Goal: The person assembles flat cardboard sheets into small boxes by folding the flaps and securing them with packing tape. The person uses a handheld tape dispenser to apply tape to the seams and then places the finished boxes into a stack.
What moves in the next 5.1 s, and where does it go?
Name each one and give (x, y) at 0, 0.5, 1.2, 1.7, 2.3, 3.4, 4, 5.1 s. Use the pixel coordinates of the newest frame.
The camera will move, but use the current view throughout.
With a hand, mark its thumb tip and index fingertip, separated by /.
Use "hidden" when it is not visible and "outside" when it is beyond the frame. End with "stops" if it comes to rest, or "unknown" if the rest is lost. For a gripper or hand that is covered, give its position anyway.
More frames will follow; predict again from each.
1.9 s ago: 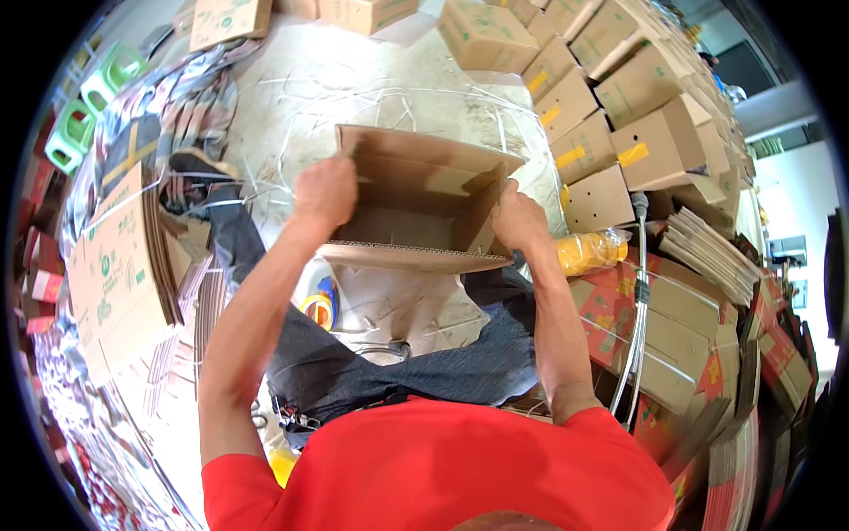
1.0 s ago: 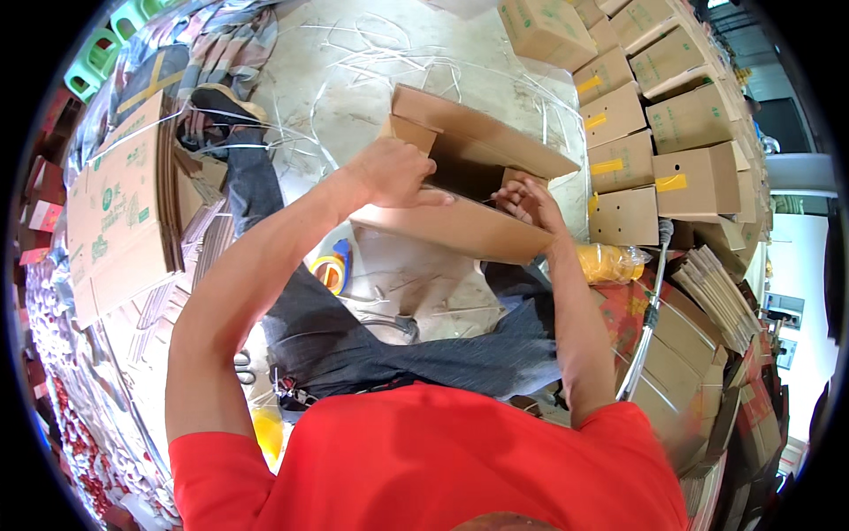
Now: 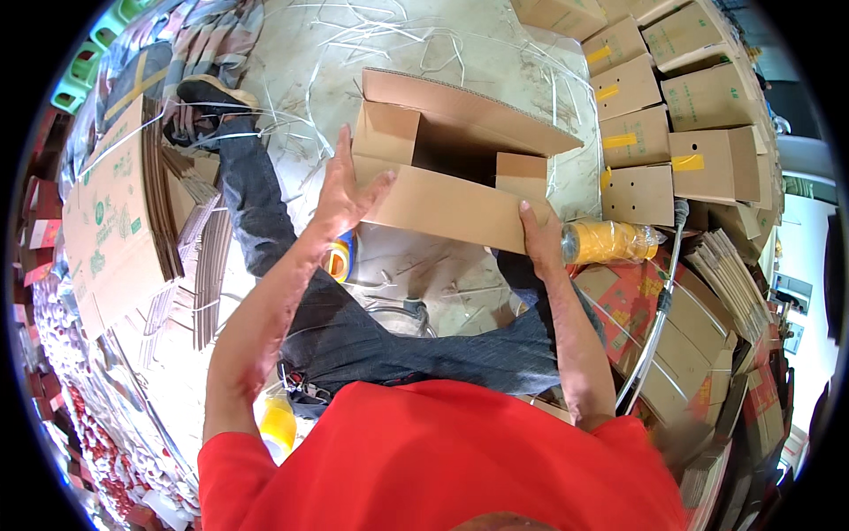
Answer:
brown cardboard box with green print: (454, 166) (463, 161) (475, 166) (451, 173) (428, 180) (439, 176) (436, 181) (430, 208)
blue and orange tape dispenser: (338, 258) (338, 258) (338, 258) (338, 258) (335, 260) (413, 285) (402, 304) (421, 181)
left hand: (395, 176)/(354, 132) (384, 161)/(342, 106) (484, 173)/(508, 150) (483, 180)/(507, 146) (361, 272)/(353, 244) (416, 305)/(398, 281) (389, 333)/(391, 283) (423, 210)/(410, 167)
right hand: (523, 204)/(524, 198) (521, 204)/(520, 193) (518, 198)/(529, 178) (530, 177)/(516, 185) (523, 183)/(515, 188) (521, 176)/(511, 178) (523, 177)/(506, 184) (483, 174)/(486, 166)

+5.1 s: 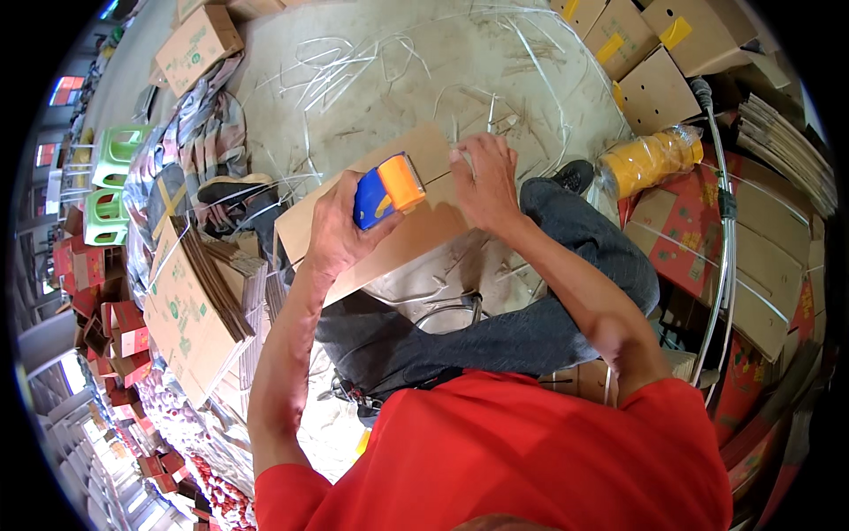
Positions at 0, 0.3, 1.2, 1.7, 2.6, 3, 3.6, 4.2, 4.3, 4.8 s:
brown cardboard box with green print: (378, 216) (383, 211) (383, 211) (383, 211) (400, 207) (398, 202) (385, 222) (360, 230) (351, 234) (350, 231)
blue and orange tape dispenser: (387, 191) (396, 186) (412, 183) (408, 189) (422, 187) (418, 189) (423, 187) (434, 183) (429, 185) (298, 262)
left hand: (402, 215)/(371, 184) (408, 211)/(379, 182) (413, 211)/(395, 162) (400, 219)/(423, 166) (416, 204)/(431, 165) (407, 208)/(428, 166) (414, 200)/(422, 180) (427, 183)/(433, 173) (421, 186)/(428, 177) (284, 275)/(291, 248)
right hand: (451, 155)/(460, 144) (442, 162)/(434, 182) (440, 162)/(439, 182) (528, 128)/(534, 147) (470, 174)/(468, 188) (488, 137)/(485, 140) (455, 161)/(464, 161) (457, 154)/(458, 165) stops

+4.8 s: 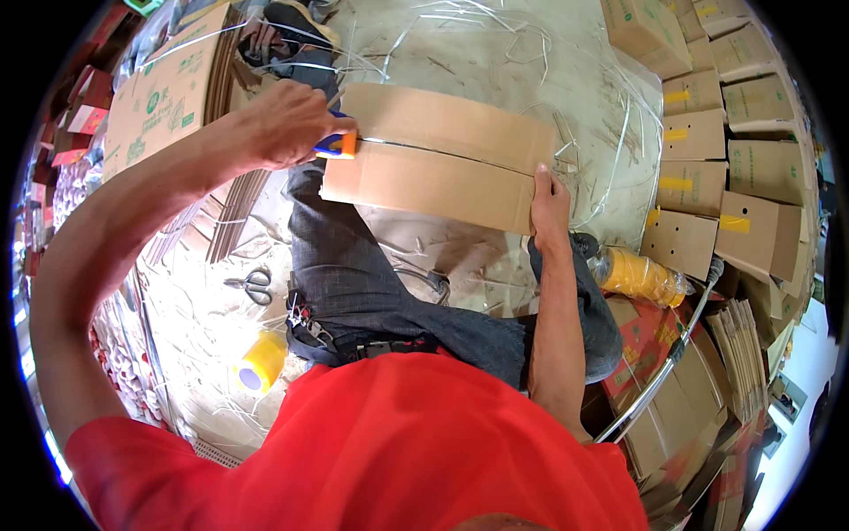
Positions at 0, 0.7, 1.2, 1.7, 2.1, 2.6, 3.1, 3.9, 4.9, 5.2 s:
brown cardboard box with green print: (440, 157) (496, 162) (508, 164) (509, 169) (508, 165) (514, 163) (516, 158) (517, 165) (534, 171) (532, 180)
blue and orange tape dispenser: (333, 139) (401, 141) (419, 143) (412, 148) (385, 163) (420, 113) (405, 122) (300, 137) (282, 255) (282, 255)
left hand: (313, 142)/(343, 123) (383, 163)/(430, 127) (407, 164)/(431, 134) (401, 156)/(432, 141) (416, 162)/(413, 157) (420, 107)/(401, 90) (404, 117)/(383, 103) (318, 165)/(271, 137) (434, 142)/(405, 117) (437, 147)/(445, 138)
right hand: (540, 166)/(527, 170) (610, 175)/(596, 178) (626, 189)/(613, 188) (632, 192)/(620, 193) (628, 188)/(617, 189) (635, 189)/(623, 189) (634, 186)/(620, 186) (640, 187)/(628, 187) (647, 212)/(632, 217) (636, 222)/(622, 221)

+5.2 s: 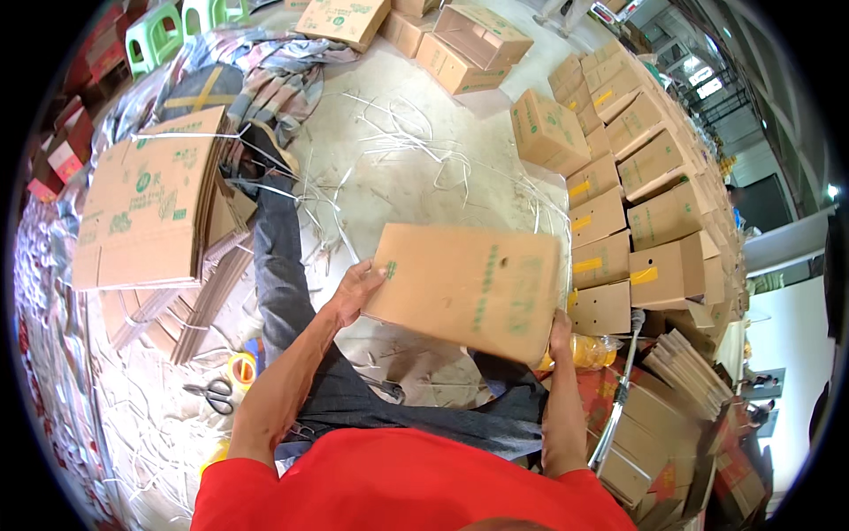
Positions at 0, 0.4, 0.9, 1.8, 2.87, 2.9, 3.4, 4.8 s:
brown cardboard box with green print: (464, 288) (491, 245) hidden hidden hidden hidden hidden hidden
brown cardboard box with green print: (149, 206) (149, 206) (149, 206) (136, 218) (156, 231) (163, 239) (252, 294) (485, 297)
left hand: (386, 270)/(390, 263) (462, 155)/(456, 142) (391, 142)/(373, 88) (186, 278)/(172, 239) (249, 278)/(248, 269) (265, 287)/(265, 275) (472, 351)/(468, 339) (383, 327)/(389, 306)
right hand: (557, 306)/(544, 308) (583, 284)/(589, 282) (544, 278)/(548, 272) (480, 271)/(478, 257) (469, 296)/(469, 279) (469, 297)/(469, 280) (454, 295)/(458, 280) (542, 282)/(550, 274)

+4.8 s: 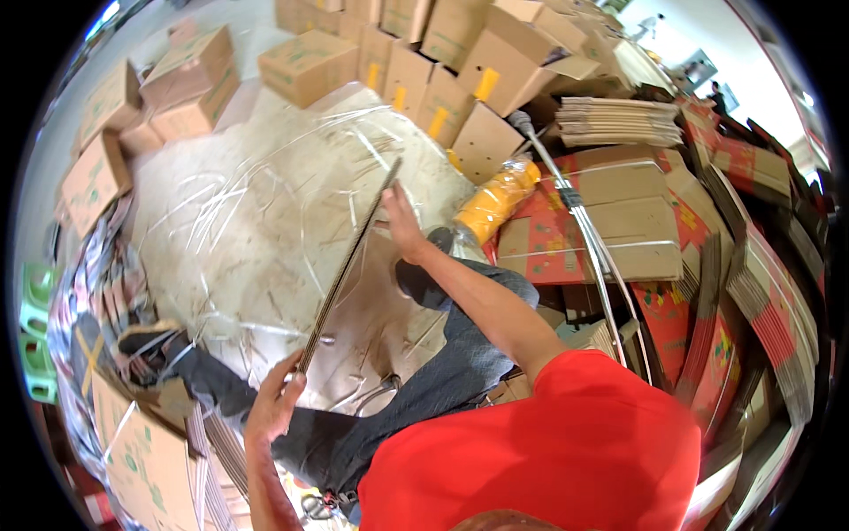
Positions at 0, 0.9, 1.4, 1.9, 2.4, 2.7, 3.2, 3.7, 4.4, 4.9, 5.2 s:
brown cardboard box with green print: (348, 269) (338, 284) (313, 295) (287, 286) (270, 296) (262, 301) (279, 293) stops
left hand: (304, 379)/(298, 354) (284, 370)/(276, 377) (206, 350)/(201, 342) (239, 317)/(221, 301) (290, 354)/(267, 352) (277, 312)/(254, 306) (211, 305)/(191, 307) (195, 319)/(201, 316) (198, 303)/(198, 310) (213, 360)/(209, 364) (232, 334)/(210, 324)
right hand: (388, 197)/(395, 179) (369, 193)/(381, 185) (372, 246)/(371, 224) (323, 279)/(319, 243) (331, 241)/(323, 237) (355, 208)/(354, 202) (353, 261)/(353, 241) (349, 257)/(349, 239) stops

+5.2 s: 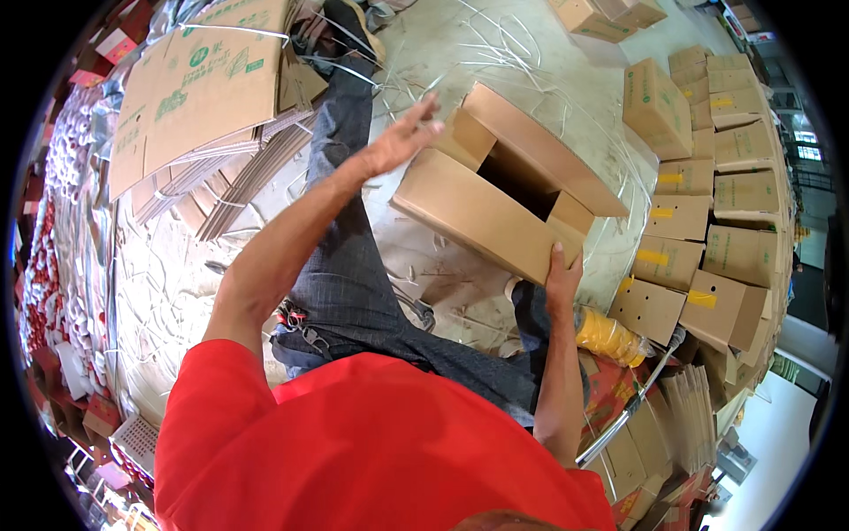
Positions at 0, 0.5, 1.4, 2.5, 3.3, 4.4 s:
left hand: (442, 141)/(431, 107) (435, 152)/(415, 153) (407, 163)/(401, 172) (523, 201)/(549, 194) (515, 198)/(542, 191) (298, 252)/(283, 240)
right hand: (557, 244)/(566, 235) (556, 244)/(566, 235) (555, 244)/(564, 233) (547, 248)/(569, 233) (550, 252)/(571, 237) (581, 239)/(565, 235)

